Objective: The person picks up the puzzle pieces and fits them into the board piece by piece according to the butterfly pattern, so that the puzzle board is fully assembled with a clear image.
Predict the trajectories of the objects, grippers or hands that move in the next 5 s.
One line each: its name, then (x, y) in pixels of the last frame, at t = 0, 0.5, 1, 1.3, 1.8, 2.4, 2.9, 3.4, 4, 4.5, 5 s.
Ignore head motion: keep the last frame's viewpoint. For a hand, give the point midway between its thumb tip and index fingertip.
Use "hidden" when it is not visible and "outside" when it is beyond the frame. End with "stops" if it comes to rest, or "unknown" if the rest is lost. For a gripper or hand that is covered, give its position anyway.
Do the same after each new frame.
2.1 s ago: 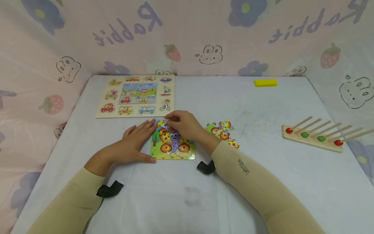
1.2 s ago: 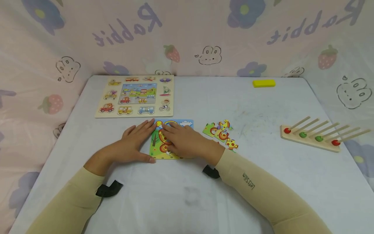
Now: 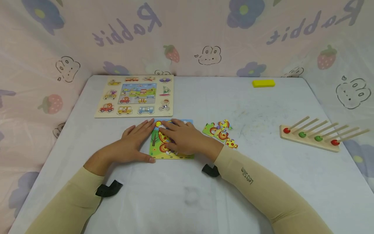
upper wing tip puzzle piece: (224, 125) (224, 125) (224, 125) (224, 125) (224, 125) (224, 125) (224, 124) (214, 129) (188, 136) (185, 136) (184, 136)
right hand: (162, 138) (168, 128) (199, 112) (221, 104) (240, 97) (227, 123) (227, 124) (216, 122) (195, 134) (189, 134) (186, 138)

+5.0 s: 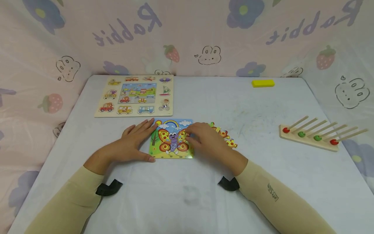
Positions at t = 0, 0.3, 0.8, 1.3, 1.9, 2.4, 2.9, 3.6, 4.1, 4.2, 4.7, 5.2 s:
green grass corner puzzle piece: (212, 125) (212, 125) (212, 125) (212, 125) (212, 125) (212, 125) (209, 129) (208, 128) (203, 127) (200, 128) (173, 146) (159, 148)
right hand: (186, 137) (181, 149) (181, 150) (190, 132) (230, 97) (231, 102) (212, 130) (209, 126) (205, 125) (202, 127) (177, 144) (162, 146)

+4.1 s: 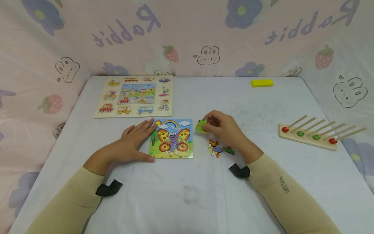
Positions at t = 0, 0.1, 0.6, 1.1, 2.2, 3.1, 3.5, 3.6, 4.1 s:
green grass corner puzzle piece: (202, 127) (199, 128) (172, 146) (159, 148) stops
right hand: (205, 125) (201, 127) (176, 144) (161, 146) (158, 159) (200, 140) (234, 125) (237, 123) (228, 132)

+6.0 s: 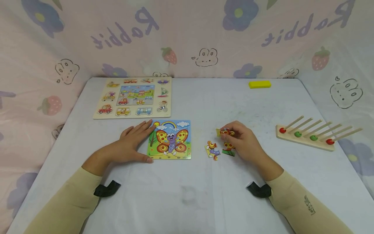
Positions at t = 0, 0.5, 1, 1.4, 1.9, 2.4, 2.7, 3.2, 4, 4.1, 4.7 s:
orange lower wing puzzle piece: (225, 133) (221, 135) (199, 139) (184, 146) (182, 147) stops
right hand: (223, 135) (217, 136) (201, 142) (187, 143) (186, 144) (186, 144) (183, 150) (182, 155) (182, 156) (182, 156) (186, 154)

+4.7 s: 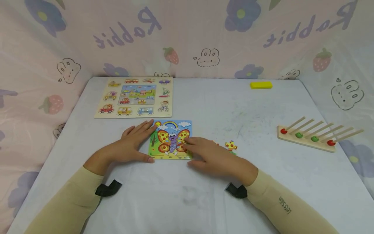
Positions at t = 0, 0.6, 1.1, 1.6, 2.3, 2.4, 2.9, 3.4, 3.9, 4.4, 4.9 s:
tree and spotted wing puzzle piece: (231, 147) (231, 147) (231, 147) (231, 147) (231, 147) (231, 147) (232, 147) (232, 144) (218, 138) (188, 142) (165, 138)
right hand: (187, 154) (215, 123) (213, 143) (216, 151) (223, 144) (225, 144) (227, 148) (232, 146) (221, 138) (195, 142) (173, 141)

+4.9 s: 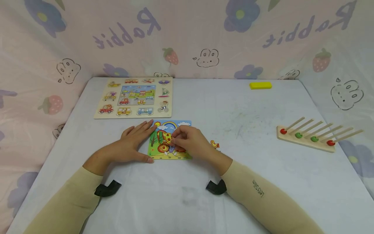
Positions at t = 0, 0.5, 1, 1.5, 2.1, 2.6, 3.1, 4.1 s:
right hand: (173, 141) (166, 137) (158, 148) (159, 153) (158, 152) (190, 138) (224, 127) (211, 150)

